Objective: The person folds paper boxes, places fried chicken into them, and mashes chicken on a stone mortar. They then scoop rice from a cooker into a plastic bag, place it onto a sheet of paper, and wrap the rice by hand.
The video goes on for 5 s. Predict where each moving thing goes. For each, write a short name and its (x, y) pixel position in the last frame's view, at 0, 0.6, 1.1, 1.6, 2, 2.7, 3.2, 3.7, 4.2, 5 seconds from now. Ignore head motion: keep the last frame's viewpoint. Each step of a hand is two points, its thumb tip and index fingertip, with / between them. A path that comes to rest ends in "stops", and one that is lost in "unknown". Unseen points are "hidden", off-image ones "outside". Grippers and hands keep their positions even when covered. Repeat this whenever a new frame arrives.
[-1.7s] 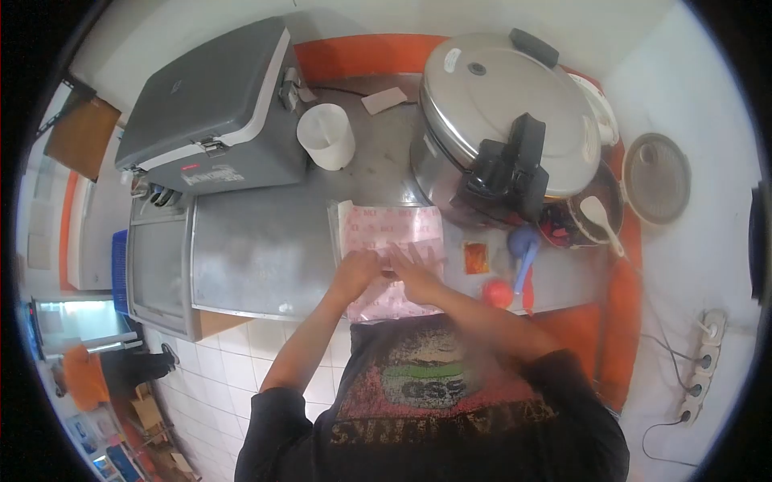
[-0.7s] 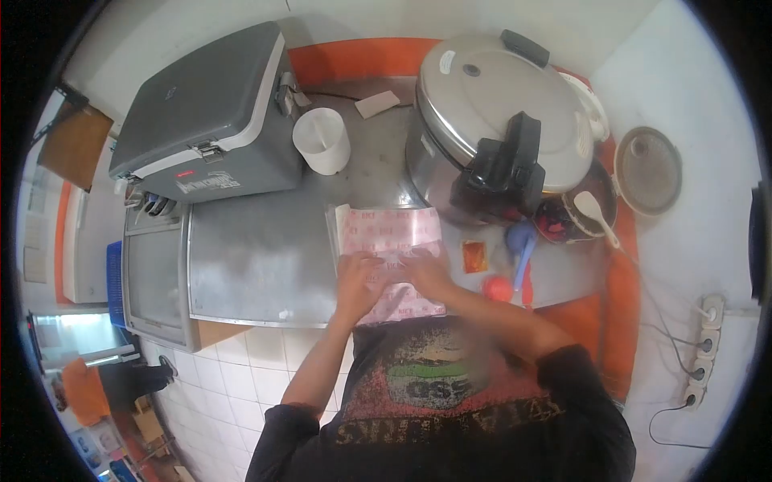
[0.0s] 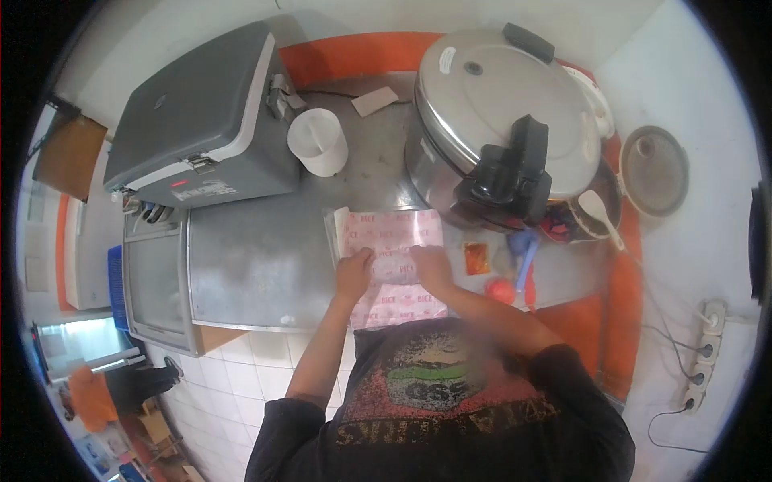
pink printed paper rice wrapper: (392, 266) (394, 273) (397, 265) (390, 272) (392, 261) (319, 282) (305, 289) stops
white rice paddle: (598, 213) (598, 213) (598, 213) (598, 213) (598, 213) (598, 213) (598, 212) (587, 191) (577, 196) (608, 196)
red rice mold cup with plastic liner: (499, 292) (499, 292) (499, 292) (499, 292) (499, 292) (499, 292) (499, 292) (501, 294) (518, 268) (589, 210)
left hand: (373, 260)/(370, 257) (371, 284)/(375, 274) (374, 265)/(377, 261) (382, 289)/(381, 277) (386, 281)/(386, 267) (318, 282)/(322, 273) (376, 272)/(361, 267) (509, 308)/(520, 286) (538, 286)/(535, 248) (614, 229)/(597, 191)
right hand: (418, 258)/(416, 256) (424, 282)/(415, 271) (411, 249)/(413, 243) (386, 278)/(400, 252) (387, 279)/(396, 239) (439, 267)/(437, 251) (611, 223)/(619, 223) (607, 205)/(607, 199) (596, 204)/(597, 204) (622, 204)/(619, 211)

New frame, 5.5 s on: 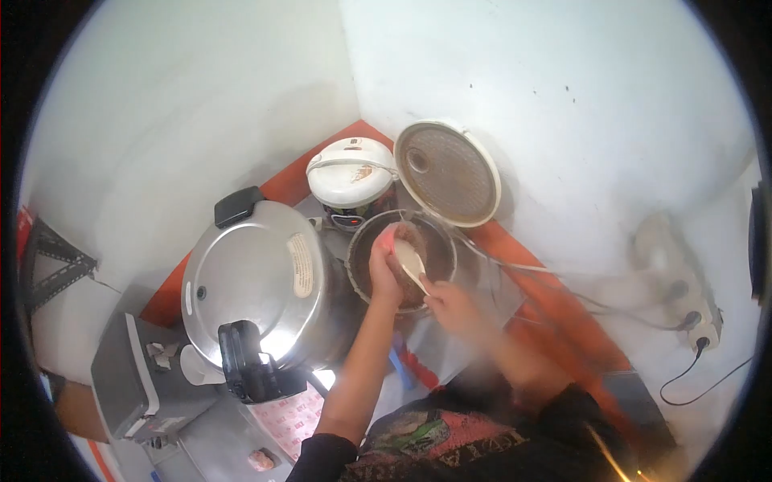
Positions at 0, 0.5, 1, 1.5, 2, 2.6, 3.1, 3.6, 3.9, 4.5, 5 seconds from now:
white rice paddle: (413, 264) (436, 255) (409, 252) (412, 246) (412, 258) (423, 241) (387, 263) (394, 273) (391, 252) (392, 273) (398, 276)
red rice mold cup with plastic liner: (392, 245) (382, 247) (381, 248) (385, 251) (379, 257) (380, 278) (372, 382) stops
round portion of brown rice: (405, 234) (385, 242) (383, 243) (387, 246) (385, 252) (382, 274) (370, 378) (370, 382) stops
left hand: (386, 244)/(397, 224) (360, 246)/(370, 231) (372, 257)/(372, 231) (375, 264)/(369, 236) (376, 271)/(363, 245) (366, 294)/(368, 261) (349, 393)/(360, 359) (347, 398)/(358, 365) stops
right hand: (428, 300)/(420, 276) (450, 282)/(443, 268) (420, 284)/(413, 266) (429, 277)/(423, 259) (431, 275)/(425, 269) (444, 255)/(444, 257) (399, 267)/(401, 264) (397, 270)/(403, 272) (406, 257)/(409, 252) (409, 270)/(414, 269) (398, 274)/(401, 277)

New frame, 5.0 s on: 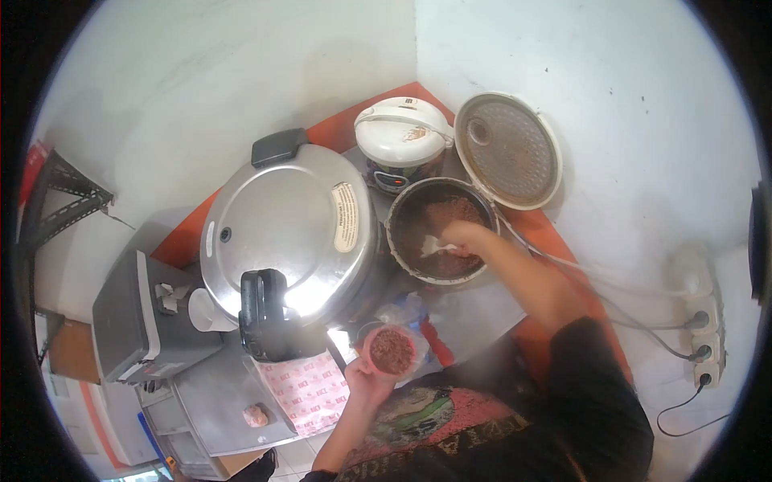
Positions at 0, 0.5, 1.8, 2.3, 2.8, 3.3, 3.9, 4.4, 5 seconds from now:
white rice paddle: (435, 246) (434, 228) (466, 233) (470, 229) (464, 239) (469, 233) (478, 227) (468, 231) (563, 157)
red rice mold cup with plastic liner: (391, 351) (399, 336) (443, 218) (442, 215) (448, 222) (440, 222) (432, 221) (436, 224) (426, 297)
round portion of brown rice: (391, 351) (400, 334) hidden (444, 212) (449, 222) (442, 220) (436, 218) (437, 222) (425, 296)
left hand: (367, 368)/(382, 330) (374, 353)/(394, 313) (436, 213)/(451, 195) (434, 222)/(435, 196) (441, 233)/(438, 204) (430, 229)/(425, 203) (418, 228)/(412, 206) (422, 232)/(417, 208) (396, 297)/(423, 275)
right hand: (438, 243)/(439, 247) (437, 228)/(439, 236) (479, 270)/(476, 249) (479, 269)/(477, 251) (477, 274)/(472, 256) (480, 266)/(479, 249) (485, 261)/(480, 247) (480, 268)/(478, 252) (547, 180)/(557, 168)

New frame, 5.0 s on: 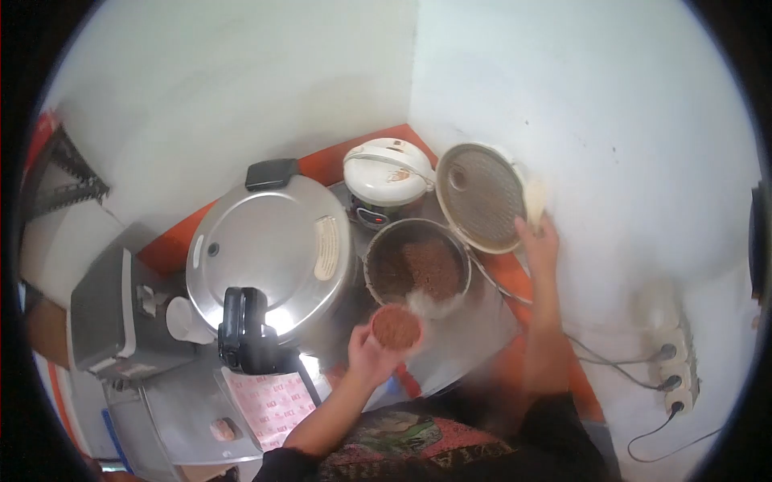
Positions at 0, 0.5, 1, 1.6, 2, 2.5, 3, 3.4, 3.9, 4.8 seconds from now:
pink printed paper rice wrapper: (271, 405) (271, 405) (271, 405) (271, 405) (271, 405) (271, 405) (273, 404) (265, 407) (266, 416) (263, 419)
white rice paddle: (534, 205) (446, 264) (450, 280) (443, 272) stops
red rice mold cup with plastic liner: (396, 329) (300, 412) (277, 432) (271, 403) (263, 408) (314, 395) (351, 389) stops
white hinged rice cooker lid: (482, 198) (405, 271) (401, 286) stops
round portion of brown rice: (396, 328) (303, 410) (282, 426) (280, 415) (280, 408) (279, 400) stops
left hand: (368, 326)/(395, 308) (279, 418)/(295, 396) (259, 441)/(267, 421) (280, 429)/(248, 407) (278, 430)/(246, 409) (241, 394)/(233, 378) (255, 371)/(251, 360) (248, 383)/(245, 377) (247, 418)/(247, 415) (236, 399)/(236, 394)
right hand: (517, 227)/(528, 215) (434, 285)/(430, 262) (467, 299)/(456, 281) (304, 398)/(296, 384) (263, 418)/(258, 398) (306, 407)/(315, 380) (290, 388)/(287, 376) (266, 376)/(266, 373) (274, 417)/(259, 397) (266, 387)/(265, 383)

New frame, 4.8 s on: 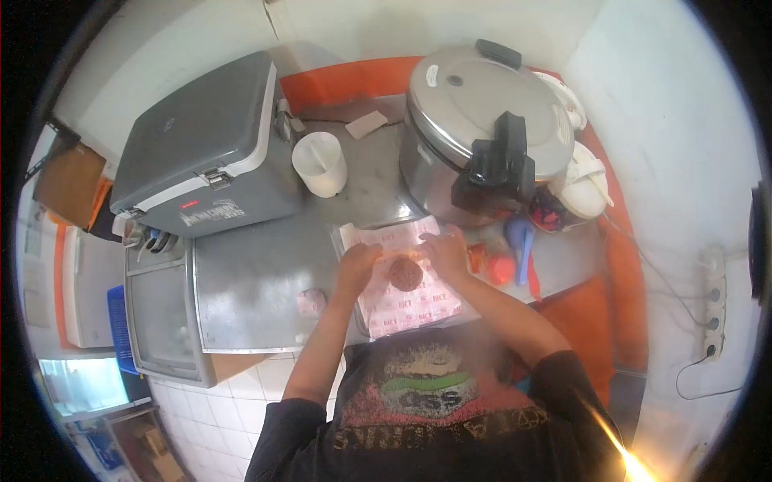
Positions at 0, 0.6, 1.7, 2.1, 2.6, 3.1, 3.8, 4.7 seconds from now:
pink printed paper rice wrapper: (407, 286) (404, 280) (404, 289) (402, 289) (408, 273) (402, 271) (404, 268) (395, 264)
left hand: (375, 259)/(379, 252) (377, 263)/(378, 261) (378, 304)/(375, 300) (382, 285)/(373, 280) (390, 274)/(386, 274) (385, 269)/(384, 267) (381, 273)/(385, 270) (388, 287)/(387, 276)
right hand: (425, 247)/(423, 243) (419, 254)/(419, 247) (420, 306)/(413, 284) (419, 296)/(413, 282) (425, 265)/(427, 262) (421, 263)/(418, 257) (426, 260)/(422, 257) (379, 275)/(397, 250)

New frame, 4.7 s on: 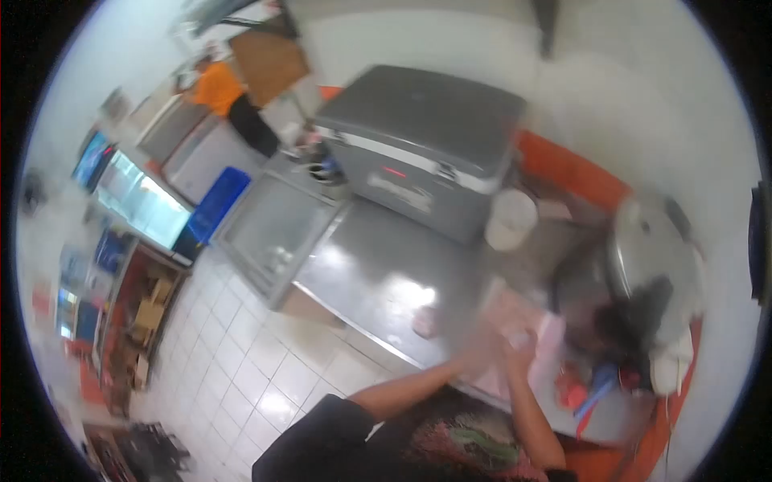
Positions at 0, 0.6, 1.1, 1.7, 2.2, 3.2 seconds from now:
pink printed paper rice wrapper: (426, 322) (426, 322) (416, 318) (461, 346) (520, 398) (448, 330)
pink printed paper rice wrapper: (516, 339) (511, 354) (535, 385) (576, 434) (581, 426) (555, 384)
left hand: (492, 351)/(497, 342) (473, 347)/(472, 333) (431, 322)/(416, 302) (472, 361)/(476, 334) (526, 414)/(537, 390) (449, 344)/(463, 323)
right hand: (500, 338)/(524, 328) (496, 362)/(502, 347) (533, 375)/(545, 364) (581, 423)/(587, 421) (585, 417)/(591, 412) (547, 382)/(567, 372)

